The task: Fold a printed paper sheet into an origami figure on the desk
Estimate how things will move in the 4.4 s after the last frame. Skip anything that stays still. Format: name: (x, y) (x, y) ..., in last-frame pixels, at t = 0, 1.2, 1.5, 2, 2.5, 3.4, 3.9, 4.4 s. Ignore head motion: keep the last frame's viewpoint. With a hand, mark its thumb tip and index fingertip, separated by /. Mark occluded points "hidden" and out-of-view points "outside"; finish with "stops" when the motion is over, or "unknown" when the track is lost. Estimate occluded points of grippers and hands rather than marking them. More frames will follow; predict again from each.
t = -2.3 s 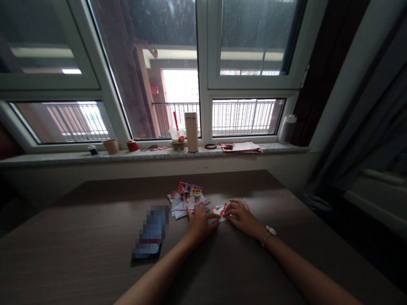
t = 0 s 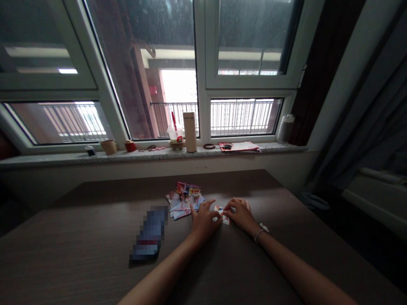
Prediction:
right hand: (225, 210)/(224, 212) (230, 215)/(228, 216) (232, 213)/(230, 213) (234, 209)/(231, 209) (232, 213)/(229, 214) (228, 209)/(228, 208) (226, 211)/(222, 210) (224, 208)/(222, 207)

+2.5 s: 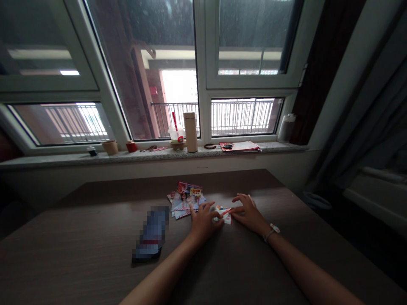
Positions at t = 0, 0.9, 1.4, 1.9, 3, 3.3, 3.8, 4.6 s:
right hand: (233, 213)/(230, 214) (229, 209)/(229, 207) (227, 211)/(224, 209) (225, 208)/(223, 207) (225, 217)/(224, 209) (225, 214)/(224, 209) (226, 218)/(224, 207) (227, 216)/(226, 215)

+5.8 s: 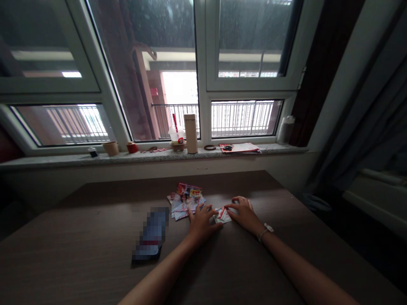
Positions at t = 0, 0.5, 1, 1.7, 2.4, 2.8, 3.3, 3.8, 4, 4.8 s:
left hand: (220, 225)/(219, 215) (217, 219)/(218, 216) (216, 213)/(218, 209) (215, 220)/(218, 216) (216, 220)/(218, 215) (217, 221)/(218, 214) (217, 221)/(218, 215) (219, 223)/(218, 215) stops

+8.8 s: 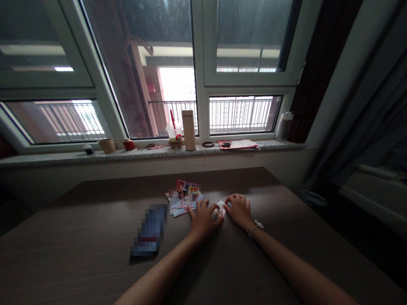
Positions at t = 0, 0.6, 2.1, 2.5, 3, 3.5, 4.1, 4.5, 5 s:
right hand: (225, 205)/(226, 204) (229, 202)/(226, 203) (227, 207)/(224, 206) (226, 206)/(225, 205) (224, 207)/(227, 208) (225, 205)/(226, 206) (224, 208)/(224, 206) (224, 211)/(224, 206) (222, 216)/(224, 206)

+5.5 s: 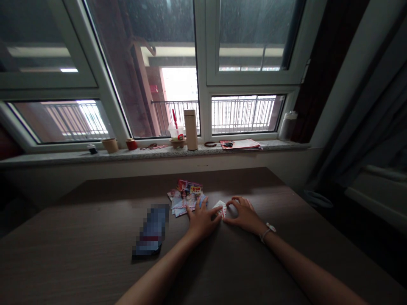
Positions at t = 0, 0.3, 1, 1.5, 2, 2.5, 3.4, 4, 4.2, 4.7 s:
right hand: (225, 220)/(226, 207) (226, 212)/(226, 207) (226, 214)/(227, 207) (227, 208)/(229, 205) (229, 202)/(230, 203) (229, 203)/(231, 204) (225, 215)/(226, 204) (225, 215)/(225, 205) (226, 215)/(226, 204) (228, 205)/(227, 204)

